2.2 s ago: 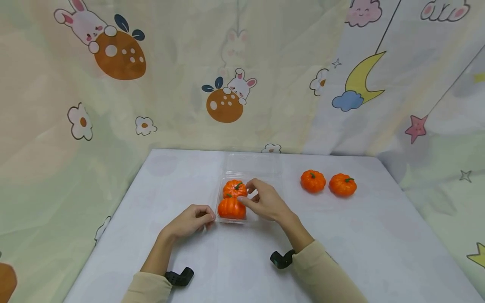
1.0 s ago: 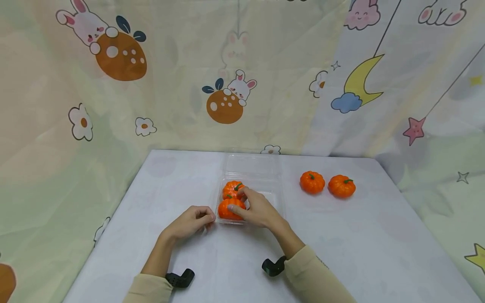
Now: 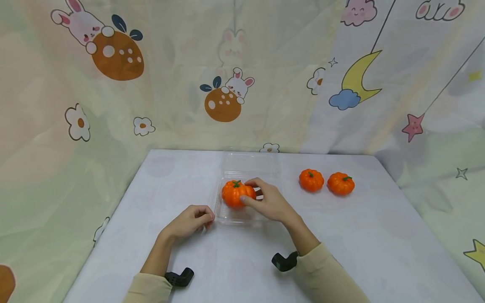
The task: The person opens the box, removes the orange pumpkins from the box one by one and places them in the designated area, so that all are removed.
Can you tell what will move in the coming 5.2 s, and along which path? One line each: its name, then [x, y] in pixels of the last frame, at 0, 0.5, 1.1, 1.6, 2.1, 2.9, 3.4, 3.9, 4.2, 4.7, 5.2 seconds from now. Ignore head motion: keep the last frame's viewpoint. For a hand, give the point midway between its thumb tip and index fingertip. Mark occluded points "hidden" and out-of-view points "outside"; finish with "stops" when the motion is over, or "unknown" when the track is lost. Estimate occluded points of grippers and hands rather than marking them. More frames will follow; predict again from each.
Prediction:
small orange pumpkin: [241, 196] [259, 185] [280, 182] [297, 185] [311, 193] [318, 200] stops
right hand: [243, 192] [262, 184] [284, 183] [302, 187] [316, 195] [323, 204] [324, 202] [325, 201] [328, 195] [316, 184] [288, 177]

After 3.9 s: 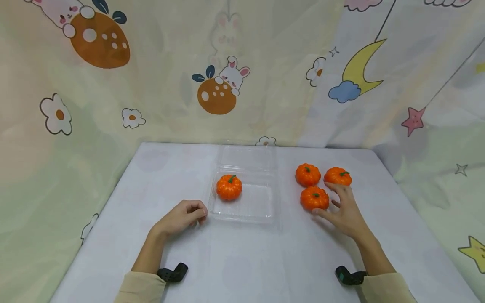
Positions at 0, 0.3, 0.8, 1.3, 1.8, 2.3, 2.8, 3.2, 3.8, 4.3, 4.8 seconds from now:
right hand: [322, 198] [325, 192] [314, 181] [285, 174] [265, 177] [248, 182] [237, 186] [232, 190] [227, 194] [227, 195] [231, 192]

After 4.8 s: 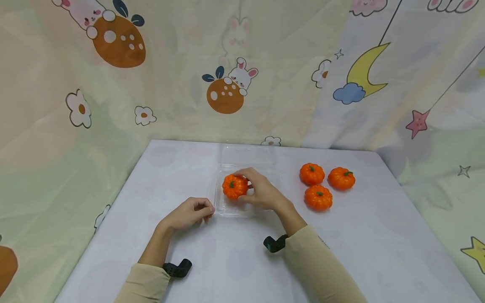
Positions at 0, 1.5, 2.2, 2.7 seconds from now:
small orange pumpkin: [235, 187] [301, 173] [342, 180] [354, 192]
right hand: [238, 187] [308, 176] [350, 184] [365, 195]

